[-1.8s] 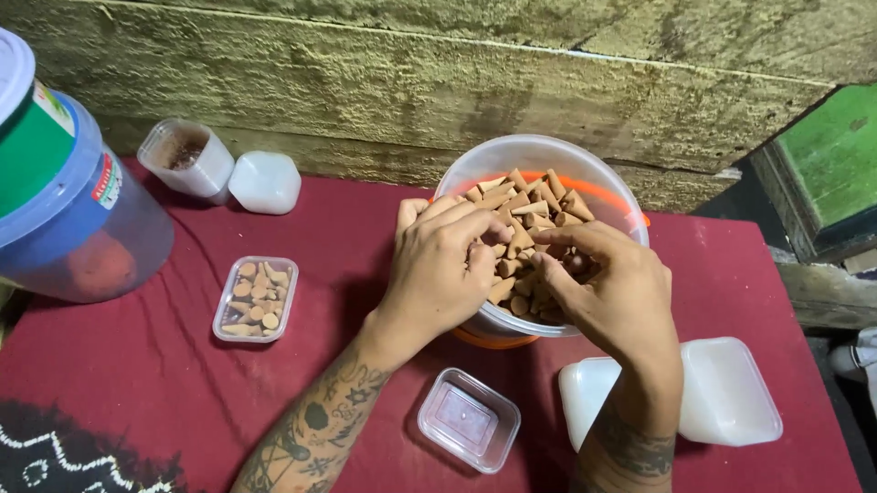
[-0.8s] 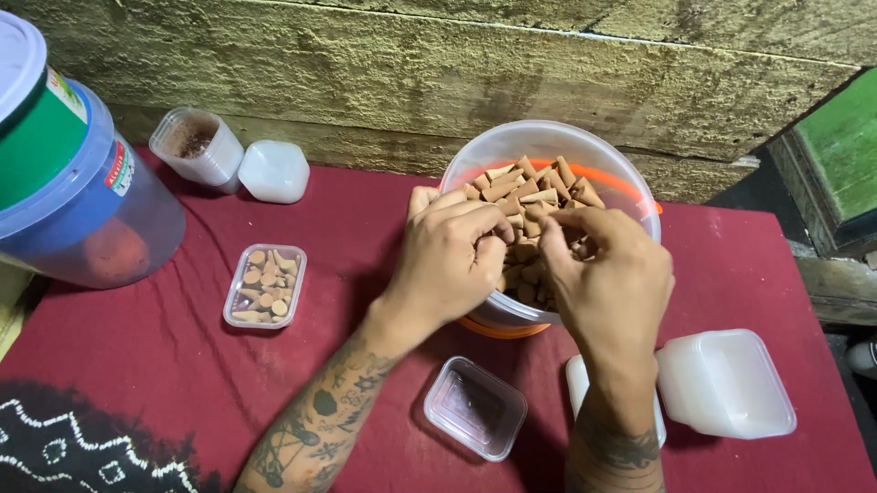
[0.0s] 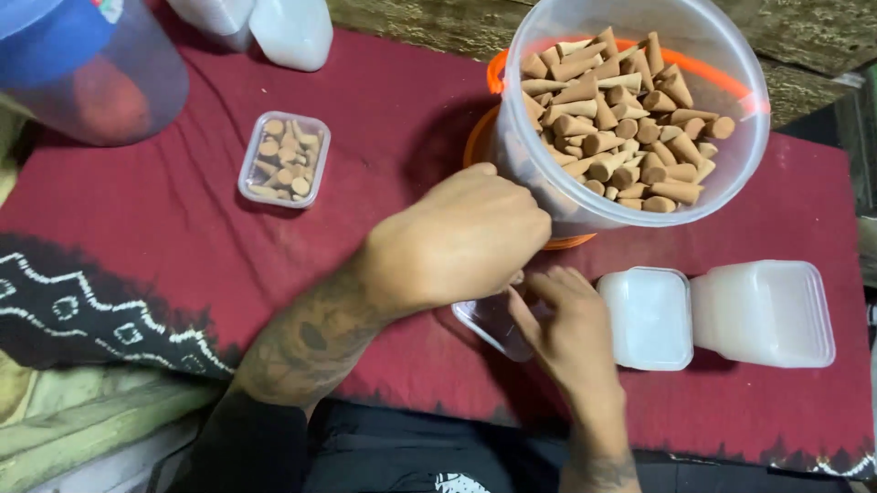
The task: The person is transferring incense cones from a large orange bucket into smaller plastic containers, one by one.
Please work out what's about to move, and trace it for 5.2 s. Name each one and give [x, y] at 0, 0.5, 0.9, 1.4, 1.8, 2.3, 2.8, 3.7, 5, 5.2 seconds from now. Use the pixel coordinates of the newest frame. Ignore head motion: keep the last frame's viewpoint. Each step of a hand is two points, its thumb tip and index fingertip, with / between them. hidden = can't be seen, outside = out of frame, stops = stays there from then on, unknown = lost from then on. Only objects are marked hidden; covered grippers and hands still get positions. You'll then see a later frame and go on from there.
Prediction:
clear bucket with orange handle, full of incense cones: [623, 120] [623, 120] [623, 120] [623, 120] [623, 120] [623, 120] [623, 120] [608, 156] [614, 114] [611, 112]
tan incense cone: [532, 232] [488, 283] [493, 288] [473, 298] [452, 304] [452, 304] [452, 304] hidden hidden hidden
pale tan incense cone: hidden hidden hidden hidden hidden hidden hidden [643, 94] [514, 304] [498, 314]
left hand: [511, 268]/[499, 264] [499, 358]/[493, 272] [507, 366]/[490, 264] [504, 375]/[476, 277] [502, 380]/[458, 271] [485, 324]/[464, 277] [580, 189]/[574, 167] [550, 308]/[551, 265] [554, 235]/[566, 185] [556, 234]/[564, 180]
right hand: [509, 291]/[521, 301] [495, 289]/[493, 282] [494, 291]/[493, 286] [482, 304]/[481, 291] [511, 308]/[515, 279] [654, 249]/[677, 226] [645, 138]/[640, 120] [648, 121]/[641, 104] [514, 313]/[522, 309] [500, 318]/[505, 309]

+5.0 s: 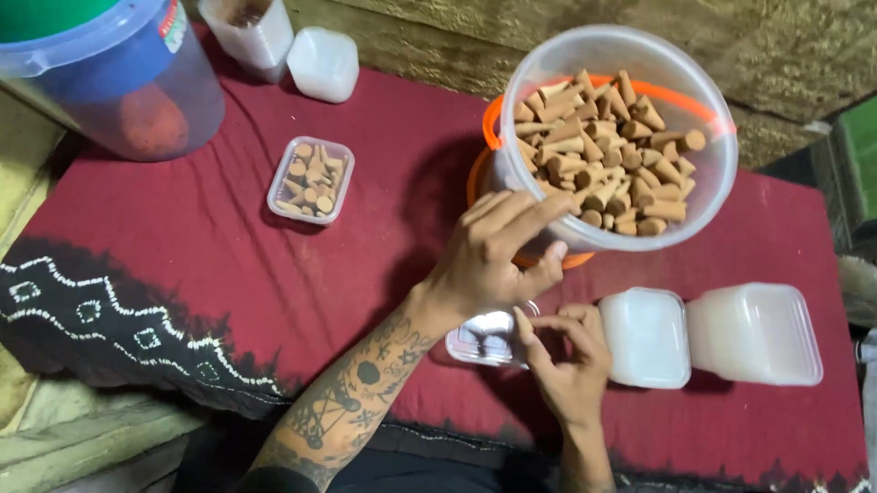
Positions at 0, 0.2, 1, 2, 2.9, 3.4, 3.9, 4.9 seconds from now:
small clear rectangular plastic container: [491, 336] [491, 336] [491, 336] [494, 334] [485, 325] stops
pale tan incense cone: [521, 316] [505, 326] [505, 329] [494, 309] [482, 306] stops
left hand: [562, 244]/[572, 201] [564, 246]/[571, 198] [489, 323]/[493, 305] [491, 319]/[491, 297] [467, 301]/[465, 307] [460, 296]/[460, 310] [460, 293]/[463, 306] [469, 300]/[475, 302]
right hand: [520, 325]/[529, 321] [507, 330]/[512, 322] [507, 339]/[512, 323] [516, 332]/[521, 310] [493, 318]/[500, 308] [488, 311]/[494, 313] [486, 307]/[493, 307] [489, 307]/[493, 304]

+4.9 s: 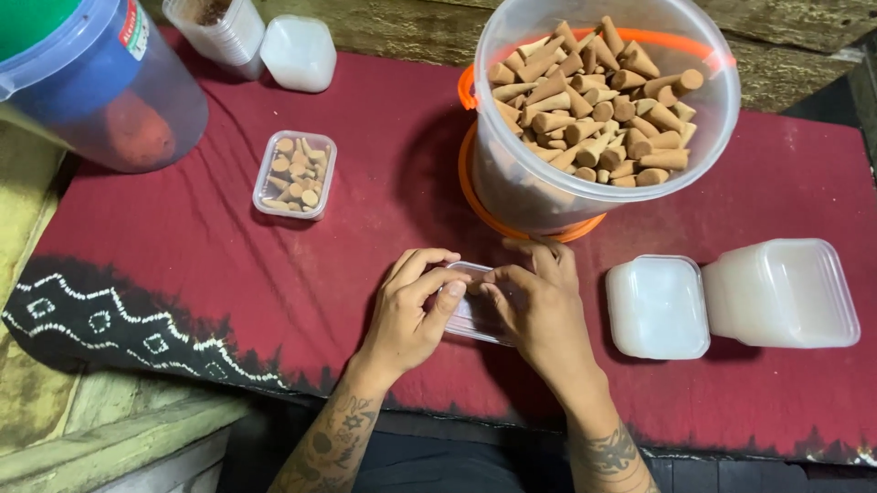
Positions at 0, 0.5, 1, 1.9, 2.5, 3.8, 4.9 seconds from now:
clear bucket with orange handle, full of incense cones: [598, 107] [598, 107] [598, 107] [594, 100] [596, 138] [608, 161] [595, 115]
brown incense cone: hidden hidden hidden hidden hidden [693, 128] [510, 303]
left hand: [458, 282]/[467, 283] [455, 280]/[465, 273] [457, 283]/[458, 268] [553, 225]/[529, 155] [558, 276]/[520, 207] [560, 291]/[529, 240] [537, 216]/[529, 159]
right hand: [485, 286]/[489, 283] [476, 279]/[483, 281] [495, 282]/[498, 271] [516, 282]/[515, 275] [655, 248]/[675, 240] [707, 164]/[740, 133] [519, 310]/[527, 302]

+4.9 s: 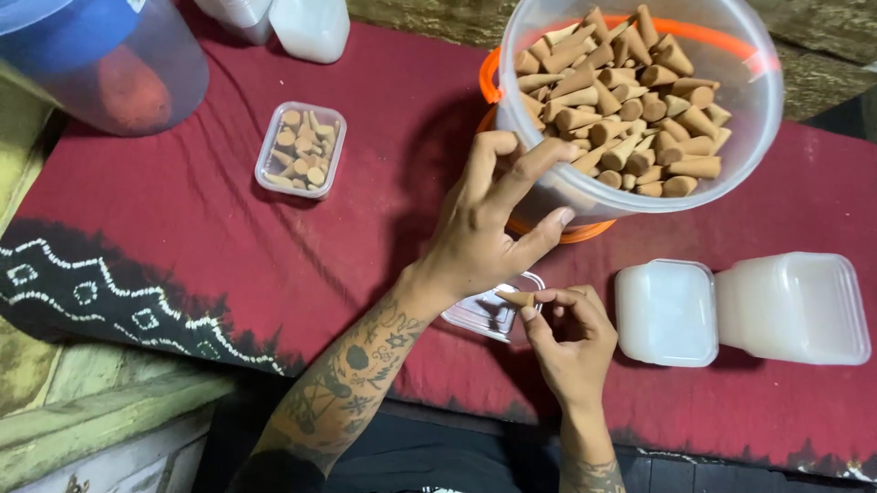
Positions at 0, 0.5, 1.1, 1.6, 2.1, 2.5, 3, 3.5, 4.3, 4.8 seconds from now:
brown incense cone: [517, 297] [526, 299] [548, 310] [527, 297] [507, 284] stops
left hand: [564, 210]/[565, 149] [537, 241]/[534, 219] [525, 310]/[528, 314] [524, 286]/[528, 288] [497, 308]/[505, 250] [481, 342]/[458, 258] [487, 348]/[458, 267] [485, 349]/[457, 269] [473, 310]/[458, 262] [469, 302]/[452, 254]
right hand: [529, 306]/[538, 298] [538, 307]/[547, 298] [554, 315]/[550, 303] [564, 305]/[560, 278] [550, 300]/[552, 276] [542, 301]/[540, 275] [538, 300]/[543, 306] [534, 301]/[545, 280] [553, 301]/[551, 309] [556, 302]/[557, 298]

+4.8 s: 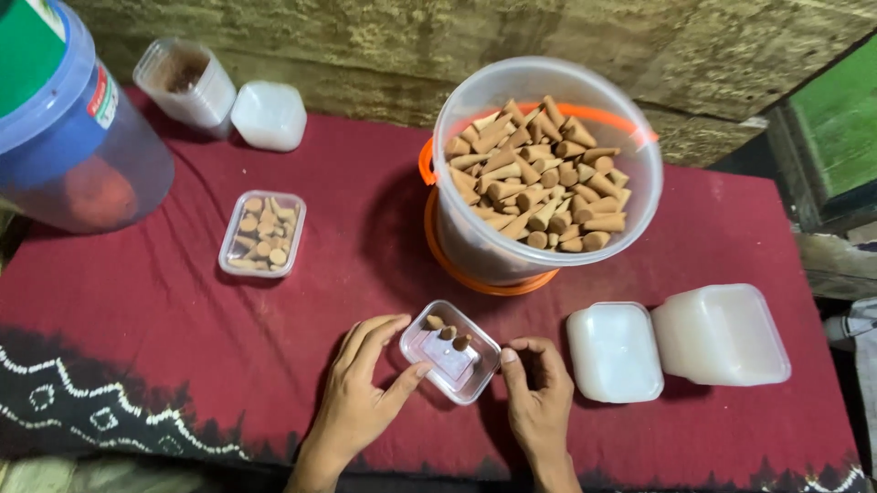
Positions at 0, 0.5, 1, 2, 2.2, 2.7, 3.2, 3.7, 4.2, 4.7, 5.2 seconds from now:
clear bucket with orange handle, full of incense cones: [541, 171] [541, 171] [541, 171] [541, 199] [542, 200] [542, 188] [539, 169] [538, 169] [538, 170] [541, 196] [543, 226]
small clear rectangular plastic container: [451, 352] [461, 351] [473, 370] stops
tan incense cone: hidden hidden hidden [612, 175] [609, 172] [632, 265] hidden hidden hidden hidden hidden
left hand: [425, 364]/[405, 320] [442, 370]/[416, 312] [511, 303]/[496, 244] [525, 342]/[527, 310] [527, 350]/[529, 311] [518, 317]/[529, 276] [511, 280]/[525, 243] [516, 283]/[528, 243] [510, 283]/[524, 245] [503, 317]/[514, 297] [487, 350]/[500, 335]
right hand: [509, 352]/[510, 348] [563, 328]/[576, 311] [576, 120]/[582, 111] [632, 182]/[633, 168] [632, 177]/[630, 170] [658, 281]/[676, 263] [497, 355]/[517, 367] [525, 343]/[510, 345] [525, 319]/[526, 308] [540, 333]/[541, 330] [618, 295]/[644, 285]

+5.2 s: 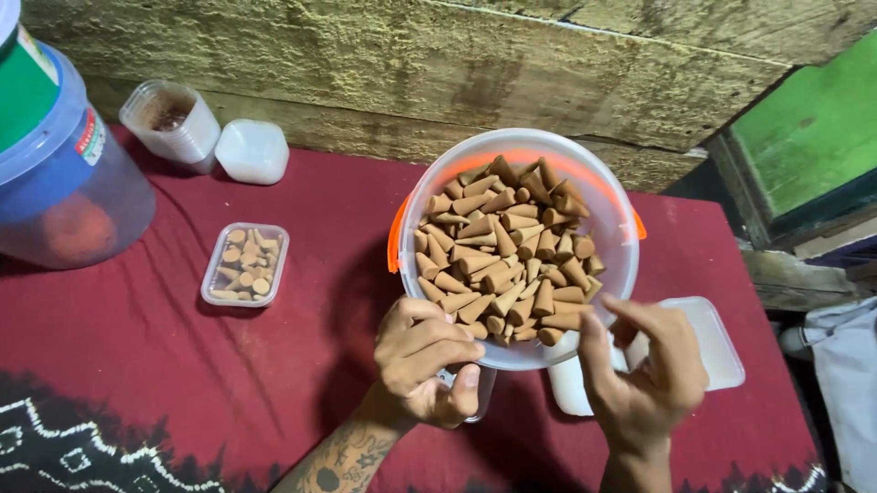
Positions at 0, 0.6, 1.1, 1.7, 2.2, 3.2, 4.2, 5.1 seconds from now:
clear bucket with orange handle, full of incense cones: [518, 249] [524, 255] [522, 250] [526, 252] [520, 221] [521, 210] stops
small clear rectangular plastic container: [469, 390] [469, 390] [469, 390] [469, 390] [469, 390] [469, 390] [469, 390] [456, 377]
tan incense cone: hidden hidden [507, 239] [514, 240] [590, 338] [478, 393] [432, 368] [429, 369]
left hand: [471, 366]/[483, 351] [476, 382]/[484, 359] [483, 386]/[491, 357] [486, 392]/[494, 359] [493, 361]/[501, 313] [467, 400]/[464, 378] [433, 366]/[430, 367] [436, 370]/[433, 358]
right hand: [588, 310]/[609, 300] [514, 257]/[540, 250] [508, 257]/[525, 266] [514, 257]/[533, 254] [588, 351]/[603, 348] [481, 400]/[488, 391] [483, 401]/[489, 383] [462, 414]/[489, 348]

